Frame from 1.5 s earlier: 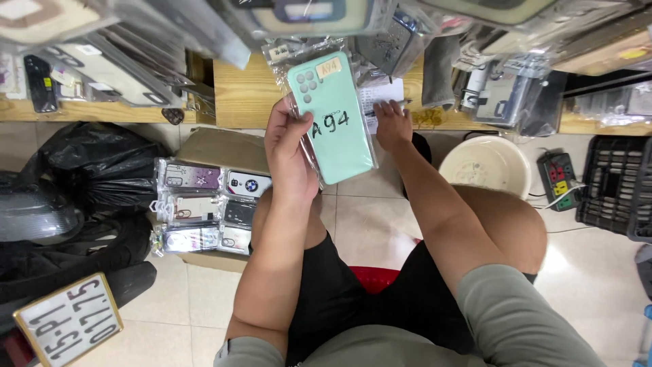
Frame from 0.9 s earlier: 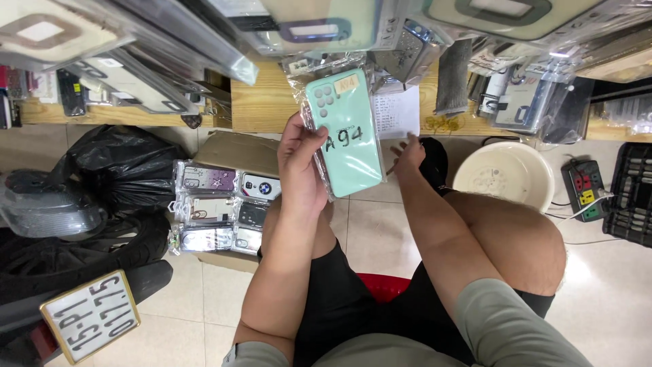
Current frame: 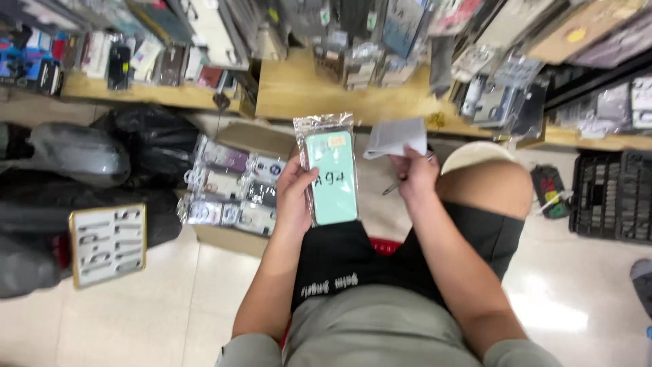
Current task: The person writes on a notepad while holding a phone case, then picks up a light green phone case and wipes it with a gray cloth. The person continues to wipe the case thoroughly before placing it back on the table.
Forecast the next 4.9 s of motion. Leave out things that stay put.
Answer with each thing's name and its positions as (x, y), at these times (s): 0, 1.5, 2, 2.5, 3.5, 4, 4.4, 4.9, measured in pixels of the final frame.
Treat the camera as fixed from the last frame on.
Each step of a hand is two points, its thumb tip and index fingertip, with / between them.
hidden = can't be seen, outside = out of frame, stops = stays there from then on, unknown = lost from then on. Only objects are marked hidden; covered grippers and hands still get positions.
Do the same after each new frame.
light green phone case in plastic sleeve marked A94: (331, 175) (312, 209) stops
white lined notepad: (397, 138) (387, 198) (394, 215) stops
black and clear pen: (407, 174) (487, 292) (435, 294) (440, 293) (425, 323) stops
left hand: (319, 169)/(315, 154) (374, 230)/(381, 208) (376, 238)/(385, 226) (380, 243)/(386, 234) (375, 235)/(380, 227) (379, 241)/(382, 230) stops
right hand: (405, 143)/(416, 147) (544, 286)/(507, 299) (509, 277)/(442, 280) (431, 276)/(435, 286) (382, 289)/(388, 301) stops

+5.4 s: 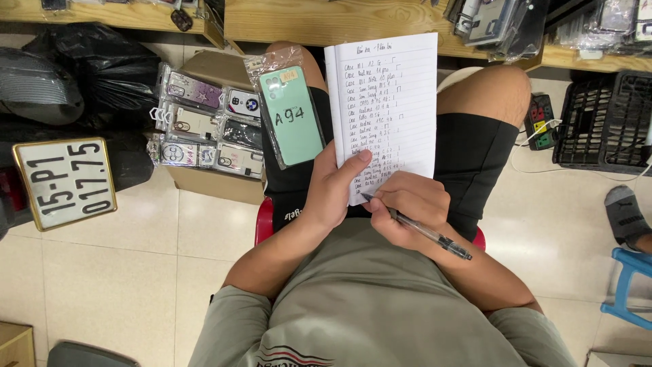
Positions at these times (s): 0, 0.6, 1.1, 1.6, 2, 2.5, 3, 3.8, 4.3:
black and clear pen: (418, 226) (423, 221) (426, 222) (425, 222) (426, 224) (427, 221) (430, 223) (432, 223) (439, 222)
right hand: (372, 193)/(379, 207) (379, 190)/(384, 203) (380, 190)/(385, 203) (378, 188)/(387, 204) (383, 188)/(388, 205) (385, 185)/(391, 205) (386, 187)/(393, 207) (392, 185)/(397, 204) (395, 185)/(400, 203)

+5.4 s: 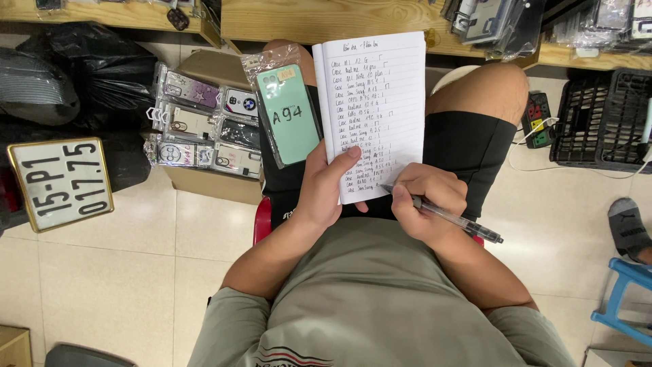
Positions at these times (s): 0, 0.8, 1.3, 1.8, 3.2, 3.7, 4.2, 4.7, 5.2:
white lined notepad: (371, 115) (370, 116) (369, 115) (367, 115) (368, 117) (368, 117) (382, 126) (361, 109) (379, 37)
black and clear pen: (442, 213) (441, 213) (444, 211) (451, 211) (454, 211) (460, 206) (456, 146) (404, 110) (410, 26)
left hand: (357, 146)/(365, 143) (355, 145)/(364, 143) (356, 144)/(364, 143) (353, 144)/(363, 141) (350, 145)/(362, 145) (350, 145)/(362, 143) (367, 148)/(371, 145) (356, 120)/(358, 122) (281, 257)/(256, 267)
right hand: (396, 179)/(404, 199) (395, 178)/(405, 201) (398, 175)/(406, 196) (403, 178)/(412, 199) (402, 175)/(418, 201) (405, 177)/(416, 200) (432, 113)/(430, 139) (383, 111)/(391, 92) (401, 38)/(414, 29)

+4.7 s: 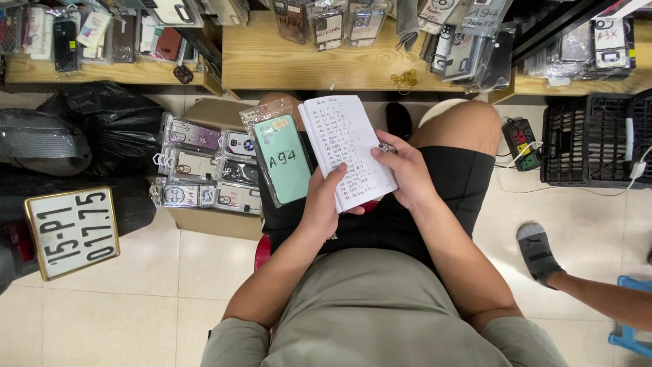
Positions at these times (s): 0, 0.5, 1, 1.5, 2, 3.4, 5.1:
light green phone case in plastic sleeve marked A94: (282, 158) (282, 158) (282, 158) (282, 158) (282, 158) (158, 156) (191, 158)
white lined notepad: (347, 152) (363, 83) (353, 80) (356, 76) (352, 70) stops
black and clear pen: (387, 149) (389, 72) (369, 73) (367, 72) (360, 67) stops
left hand: (344, 160)/(347, 161) (274, 296)/(253, 307) (242, 167)/(233, 197) (190, 216)/(189, 235) (235, 160)/(238, 198) (160, 162)/(156, 175) unknown
right hand: (370, 150)/(376, 132) (384, 82)/(395, 73) (370, 83)/(381, 75) (370, 80)/(379, 70) (359, 82)/(374, 69) (288, 187)/(275, 168) (286, 161)/(276, 137)

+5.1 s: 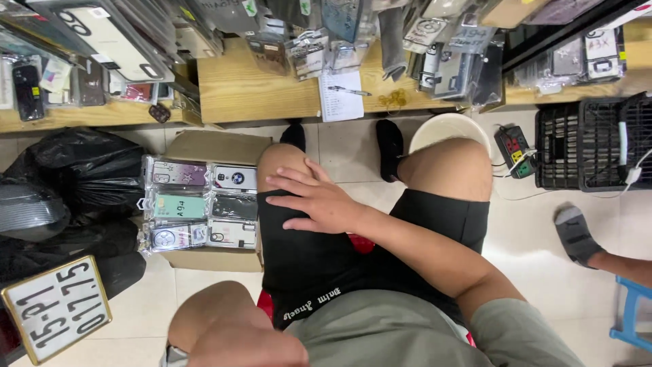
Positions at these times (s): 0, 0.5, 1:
right hand: (283, 225)/(270, 201) (403, 95)/(403, 85) (449, 87)/(462, 93)

